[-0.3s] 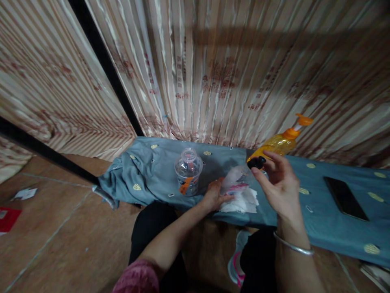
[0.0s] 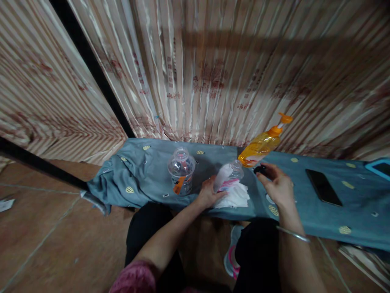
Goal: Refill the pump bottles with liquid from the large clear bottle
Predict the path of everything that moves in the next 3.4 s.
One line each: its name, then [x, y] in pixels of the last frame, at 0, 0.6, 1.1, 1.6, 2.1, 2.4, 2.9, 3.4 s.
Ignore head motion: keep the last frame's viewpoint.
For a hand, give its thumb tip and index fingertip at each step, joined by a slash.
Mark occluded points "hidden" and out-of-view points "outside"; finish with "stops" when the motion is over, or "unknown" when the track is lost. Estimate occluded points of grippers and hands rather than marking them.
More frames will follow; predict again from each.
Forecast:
black bottle cap: [260, 169] [252, 182] stops
large clear bottle with orange strap: [182, 173] [182, 173] [182, 173] [181, 167] [201, 202] [242, 219] [285, 229] [285, 224]
left hand: [228, 194]/[221, 179] [227, 195]/[220, 176] [203, 206]/[203, 198] [193, 179]/[175, 162] [217, 226]/[205, 199] [273, 281]/[251, 232] [290, 239]/[279, 213] [238, 185]/[231, 161]
right hand: [254, 170]/[258, 166] [245, 180]/[250, 175] [256, 188]/[268, 181] [203, 240]/[206, 225] [230, 238]/[209, 223] [274, 256]/[236, 232] [315, 267]/[277, 238] [318, 264]/[284, 238]

